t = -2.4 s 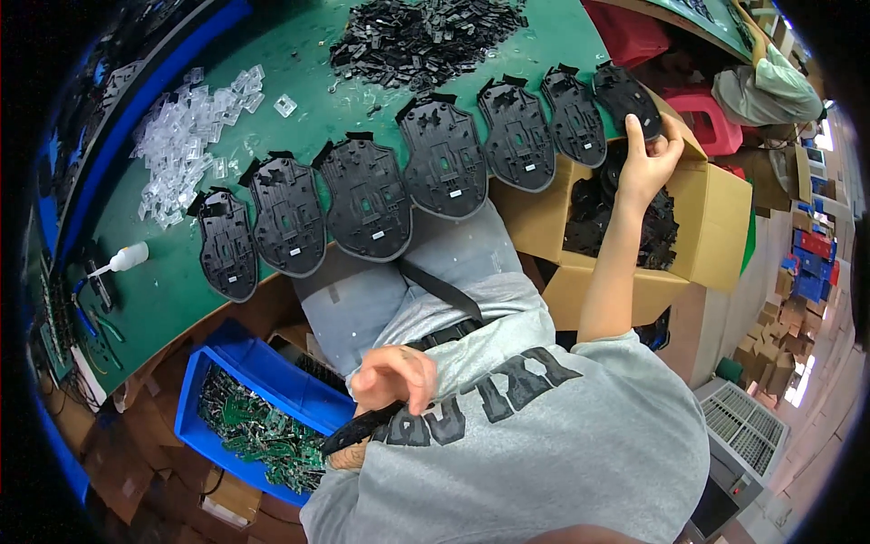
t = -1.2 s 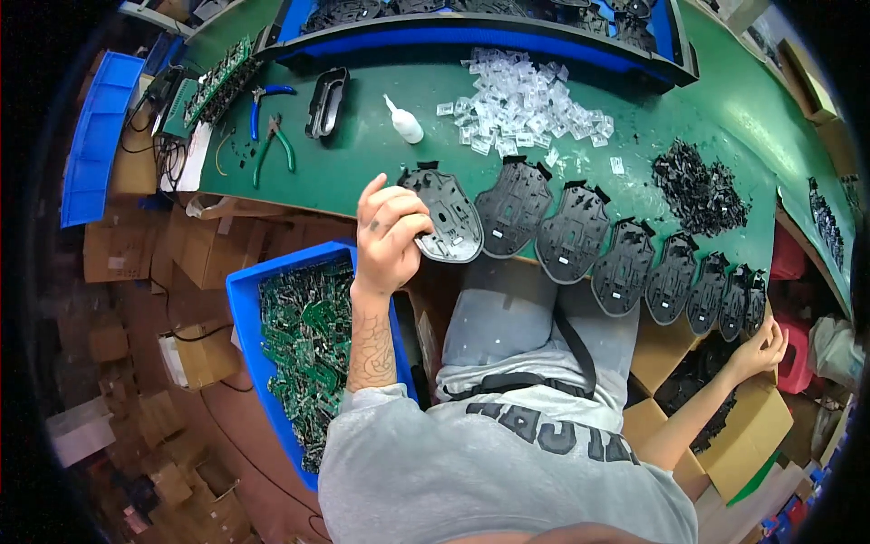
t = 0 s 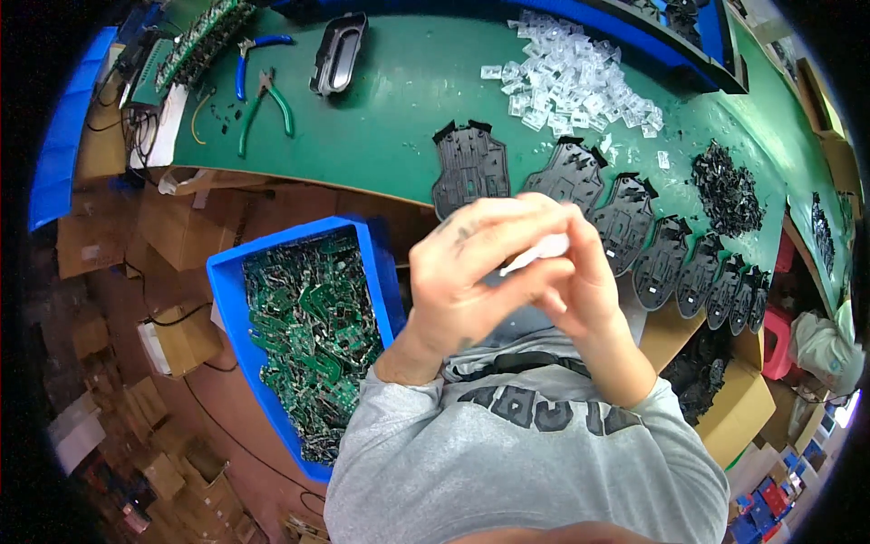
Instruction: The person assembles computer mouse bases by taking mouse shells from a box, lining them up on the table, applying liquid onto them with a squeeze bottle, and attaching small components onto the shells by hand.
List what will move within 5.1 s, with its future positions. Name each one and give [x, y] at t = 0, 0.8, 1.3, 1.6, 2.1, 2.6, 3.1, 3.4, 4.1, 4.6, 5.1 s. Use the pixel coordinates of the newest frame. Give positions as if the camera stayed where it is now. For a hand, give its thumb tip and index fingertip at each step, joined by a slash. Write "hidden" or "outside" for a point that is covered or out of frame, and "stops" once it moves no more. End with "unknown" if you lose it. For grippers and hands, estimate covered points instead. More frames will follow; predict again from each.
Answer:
white squeeze bottle: [546, 248] [570, 241] [569, 241] [570, 240] [631, 262] [635, 256] [679, 294] [670, 293] [707, 325] [707, 328] [730, 343]
left hand: [554, 260]/[537, 202] [463, 236]/[474, 244] [471, 236]/[474, 247] [472, 236]/[476, 247] [542, 250]/[550, 259] [542, 248]/[550, 261] [594, 277]/[596, 286] [593, 278]/[587, 293] [616, 300]/[615, 305] [619, 309]/[616, 310] [649, 342]/[652, 320]
right hand: [586, 201]/[521, 197] [529, 225]/[560, 215] [528, 224]/[559, 217] [531, 227]/[562, 217] [607, 236]/[629, 241] [614, 231]/[636, 238] [660, 272]/[678, 279] [646, 268]/[668, 275] [696, 305]/[704, 315] [694, 305]/[704, 313] [725, 322]/[726, 335]

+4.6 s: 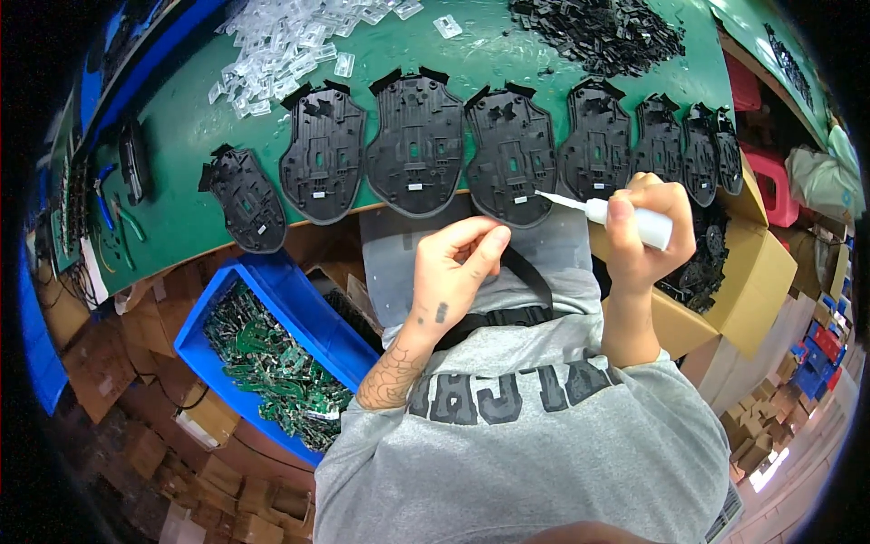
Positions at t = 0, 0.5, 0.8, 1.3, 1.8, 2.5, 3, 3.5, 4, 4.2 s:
white squeeze bottle: [636, 223] [688, 230] [677, 227] [712, 230] [709, 237] [721, 242] [706, 234] [737, 239] stops
left hand: [506, 235]/[509, 235] [574, 258]/[577, 225] [576, 249]/[571, 217] [592, 264]/[594, 219] [629, 257]/[620, 202] [628, 260]/[620, 207] [633, 258]/[624, 205] [645, 267]/[638, 210] [662, 267]/[652, 205] [663, 265]/[652, 202]
right hand: [607, 195]/[629, 200] [677, 199]/[686, 216] [659, 198]/[673, 210] [706, 203]/[710, 218] [700, 210]/[708, 223] [715, 215]/[721, 229] [692, 205]/[703, 217] [736, 215]/[737, 229] stops

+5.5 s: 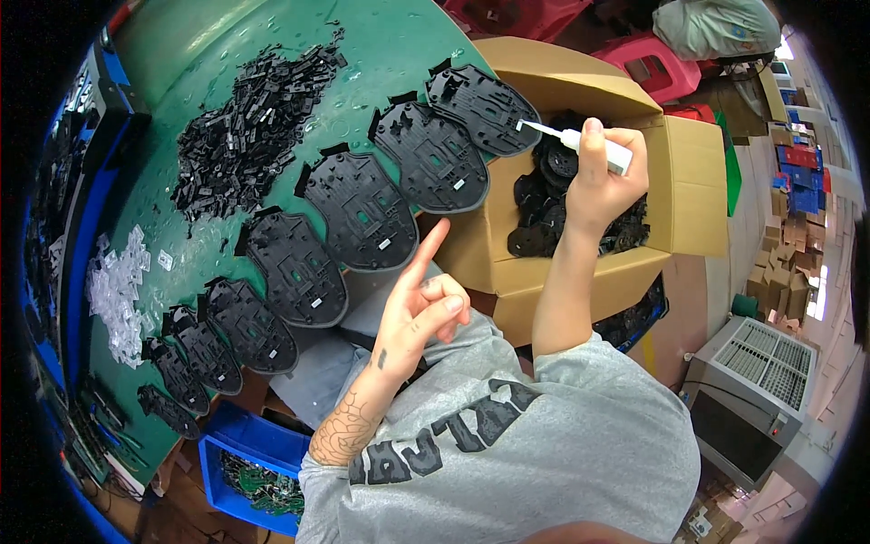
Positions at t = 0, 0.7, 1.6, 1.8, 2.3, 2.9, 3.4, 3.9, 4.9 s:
white squeeze bottle: [601, 150] [602, 152] [489, 255] [483, 222] [489, 207] [530, 186] [631, 202] [633, 211] [632, 213]
black mouse base shell: [169, 412] [169, 412] [169, 412] [169, 412] [182, 431] hidden hidden hidden hidden
black mouse base shell: [296, 268] [296, 268] [296, 268] [296, 268] [296, 268] [296, 268] [296, 268] [296, 268] [314, 265]
left hand: [460, 297]/[439, 226] [459, 299]/[441, 230] [160, 375]/[134, 360] [157, 361]/[149, 370] [178, 344]/[154, 322] unknown
right hand: [591, 119]/[597, 143] [591, 121]/[597, 145] [516, 230]/[478, 232] [512, 199]/[475, 200] [521, 183]/[481, 183] [574, 167]/[531, 167] [664, 193]/[631, 196] [658, 204]/[631, 210] [661, 203]/[632, 199]

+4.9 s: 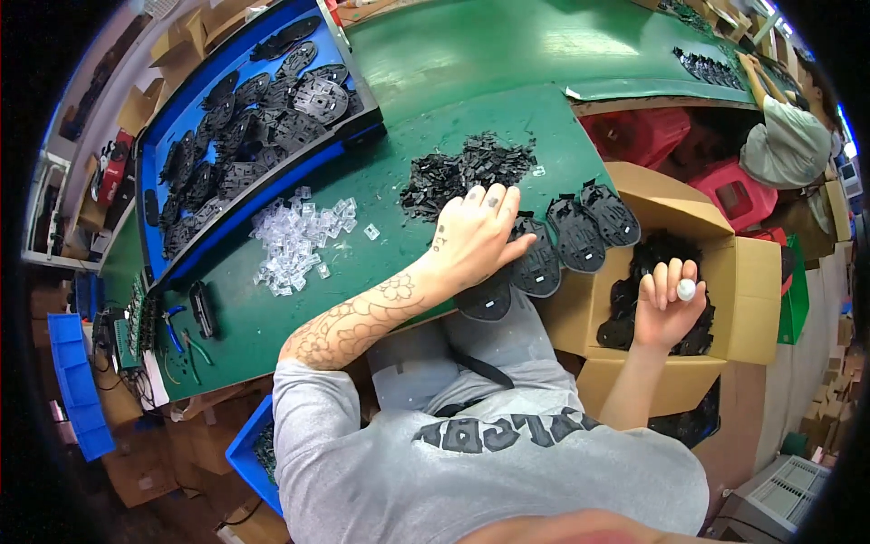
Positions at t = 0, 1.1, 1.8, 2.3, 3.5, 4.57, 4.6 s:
white squeeze bottle: [687, 290] [687, 269] [704, 304] [659, 220] [522, 96] stops
black mouse base shell: [575, 234] [575, 234] [579, 245] [288, 49] hidden hidden hidden
black mouse base shell: [610, 215] [610, 215] [615, 219] [305, 21] hidden hidden hidden
left hand: [523, 236]/[512, 202] [273, 42]/[259, 64] [601, 208]/[586, 181] [286, 33]/[274, 35] [386, 309]/[397, 291] [476, 361]/[501, 347] [473, 360]/[496, 347]
right hand: [705, 283]/[687, 280] [701, 268]/[688, 264] [717, 297]/[704, 297] [681, 228]/[664, 222] [507, 110]/[516, 89] [705, 295]/[711, 309] [703, 294]/[709, 307]

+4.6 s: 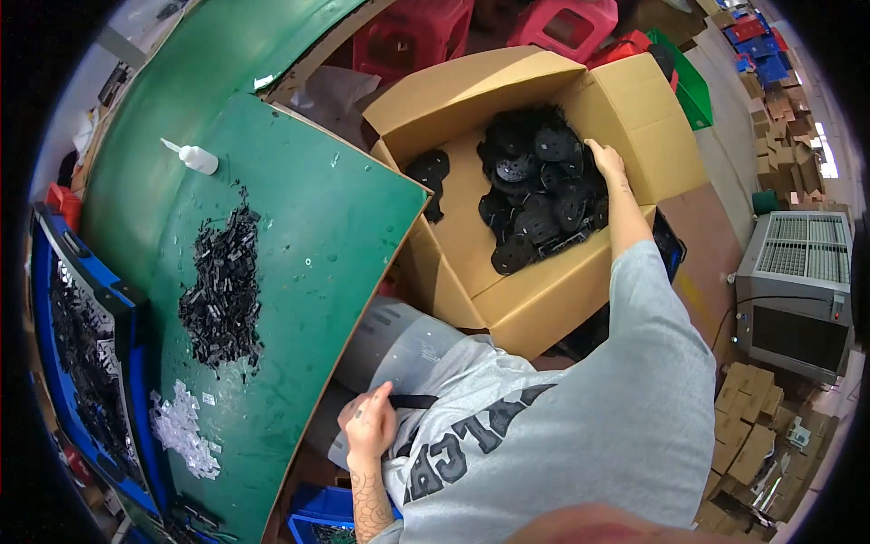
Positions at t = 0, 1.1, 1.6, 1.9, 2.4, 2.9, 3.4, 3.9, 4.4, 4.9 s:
black mouse base shell: hidden hidden hidden hidden hidden hidden [569, 198] [435, 287] [272, 471] [254, 484]
black mouse base shell: hidden hidden hidden hidden hidden hidden [563, 163] [408, 200] [230, 449] [266, 413]
black mouse base shell: hidden hidden hidden hidden hidden hidden hidden [503, 247] [367, 429] [336, 509]
left hand: [383, 402]/[388, 383] [355, 403]/[352, 383] [436, 350]/[437, 321] [520, 271]/[488, 247] [526, 264]/[479, 234] [514, 233]/[481, 221] [499, 220]/[481, 208] [473, 239]/[467, 226] [358, 436]/[365, 423] [334, 516]/[327, 501]
right hand: [585, 140]/[600, 147] [555, 156]/[563, 161] [522, 179]/[524, 181] [522, 184]/[524, 187] [516, 198]/[514, 193] [515, 229]/[506, 212] [553, 167]/[554, 157] [395, 241]/[371, 183] [241, 465]/[221, 438] [252, 414]/[230, 391]

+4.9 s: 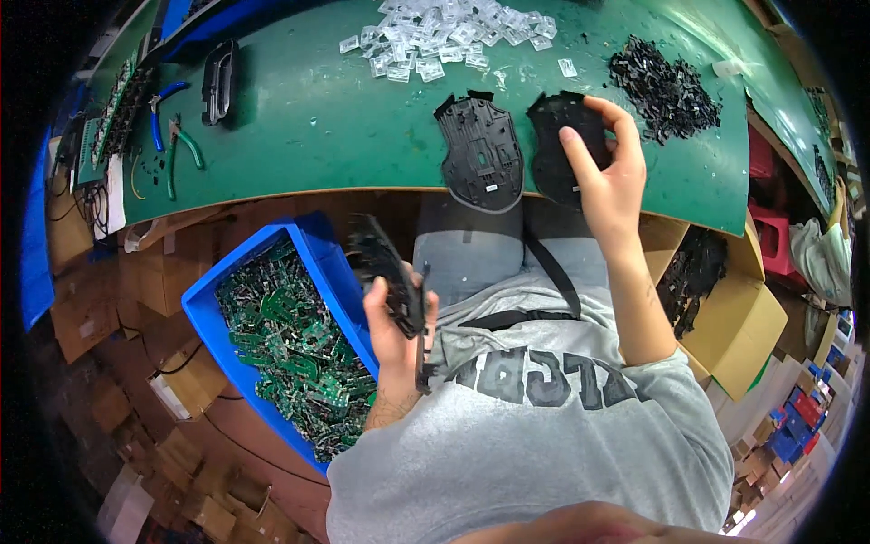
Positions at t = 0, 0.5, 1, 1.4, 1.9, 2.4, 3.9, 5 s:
black mouse base shell: [567, 147] [550, 135] stops
black mouse base shell: [390, 276] [448, 200] [388, 132] [381, 139] stops
black mouse base shell: hidden [508, 309] [345, 270] [448, 250] [623, 268] [621, 205] [613, 188] [613, 188]
black mouse base shell: hidden hidden [297, 244] [391, 207] [600, 206] [539, 168] [548, 156] [548, 156]
left hand: [377, 280]/[392, 259] [408, 218]/[436, 184] [314, 289]/[314, 258] [436, 264]/[390, 227] [625, 277]/[624, 221] [572, 207]/[546, 143] [574, 213]/[580, 140] [627, 256]/[660, 239]
right hand: [571, 130]/[593, 102] [538, 288]/[510, 261] [396, 143]/[394, 72] [477, 271]/[491, 229] [658, 294]/[661, 275] [657, 229]/[679, 192] [670, 283]/[675, 284] [675, 284]/[681, 274]

